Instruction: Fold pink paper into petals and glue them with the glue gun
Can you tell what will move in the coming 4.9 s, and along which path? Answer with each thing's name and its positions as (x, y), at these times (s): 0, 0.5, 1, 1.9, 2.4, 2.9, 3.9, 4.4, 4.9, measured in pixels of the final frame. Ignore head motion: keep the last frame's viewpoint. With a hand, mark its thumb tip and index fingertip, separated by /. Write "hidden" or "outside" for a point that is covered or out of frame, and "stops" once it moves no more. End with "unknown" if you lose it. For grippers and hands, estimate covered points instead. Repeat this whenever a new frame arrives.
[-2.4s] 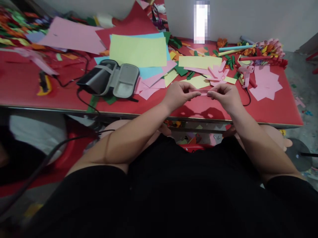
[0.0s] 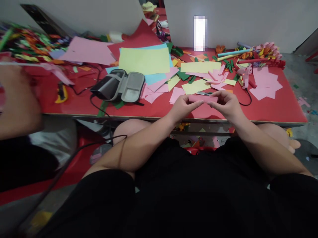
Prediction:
small folded pink paper: (204, 99) (206, 95) (203, 94) (201, 111) (205, 110) (203, 112) (202, 114) stops
left hand: (207, 101)/(202, 104) (201, 94)/(199, 104) (203, 98)/(202, 96) (207, 103)/(203, 109) (206, 100)/(203, 108) (205, 95)/(198, 109) (207, 98)/(203, 110) (207, 98)/(202, 105) (207, 100)/(203, 106)
right hand: (203, 102)/(210, 98) (208, 99)/(217, 94) (206, 99)/(211, 99) (204, 105)/(208, 103) (203, 101)/(205, 101) (205, 104)/(201, 104) (200, 103)/(204, 104) stops

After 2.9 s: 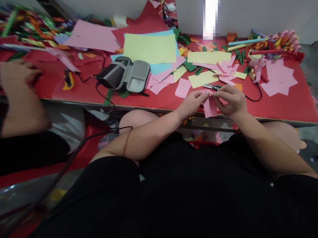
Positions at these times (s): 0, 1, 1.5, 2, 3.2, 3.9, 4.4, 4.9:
left hand: (214, 88)/(205, 103) (215, 91)/(210, 104) (215, 91)/(210, 99) (215, 93)/(210, 99) stops

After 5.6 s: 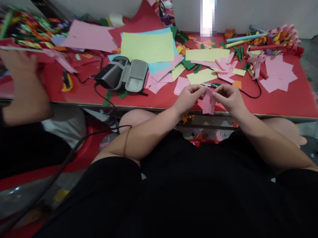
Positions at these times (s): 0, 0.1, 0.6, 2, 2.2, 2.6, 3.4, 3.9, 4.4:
small folded pink paper: (209, 102) (209, 103) (209, 105) (209, 108) (209, 109) (209, 109) (211, 111) (212, 95) (211, 105)
left hand: (211, 85)/(208, 94) (213, 90)/(210, 94) (213, 91)/(208, 92) (213, 98)/(210, 97) (214, 98)/(209, 98) (215, 99)/(210, 98) (215, 99)/(210, 102) (207, 89)/(203, 89) (215, 97)/(208, 98)
right hand: (207, 94)/(213, 96) (207, 94)/(212, 96) (207, 93)/(214, 97) (207, 96)/(212, 98) (207, 96)/(212, 98) (206, 97)/(212, 98) (209, 97)/(213, 99) (205, 102)/(210, 97) (208, 96)/(214, 97)

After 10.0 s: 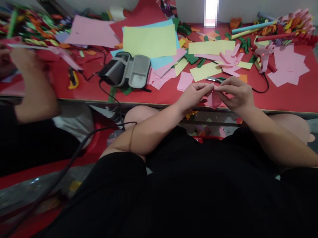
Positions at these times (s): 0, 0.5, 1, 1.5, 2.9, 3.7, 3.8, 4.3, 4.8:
left hand: (218, 83)/(212, 94) (219, 86)/(215, 94) (217, 85)/(216, 90) (217, 89)/(214, 93) (207, 96)/(209, 94) (208, 97)/(210, 98) (209, 96)/(210, 98) (206, 100)/(209, 100) (210, 102)/(211, 103)
right hand: (215, 92)/(212, 92) (214, 94)/(213, 94) (213, 89)/(218, 91) (212, 91)/(216, 96) (219, 96)/(217, 95) (222, 97)/(218, 99) (222, 98)/(218, 100) (224, 98)/(218, 101) (220, 104)/(219, 102)

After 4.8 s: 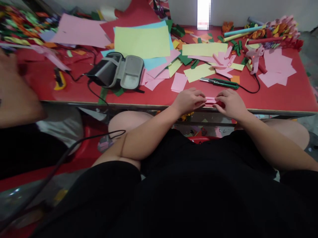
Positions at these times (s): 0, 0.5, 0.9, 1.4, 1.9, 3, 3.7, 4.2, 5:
left hand: (205, 103)/(205, 103) (204, 102)/(204, 104) (204, 100)/(203, 103) (206, 99)/(203, 102) (206, 99)/(205, 101) (199, 109)/(206, 100) (201, 112)/(205, 102) (204, 105)/(205, 103) (184, 82)/(181, 78)
right hand: (214, 104)/(213, 103) (211, 105)/(209, 105) (213, 100)/(211, 98) (212, 100)/(212, 99) (212, 100)/(210, 100) (216, 106)/(209, 102) (214, 108)/(208, 100) (217, 108)/(211, 104) (219, 79)/(228, 61)

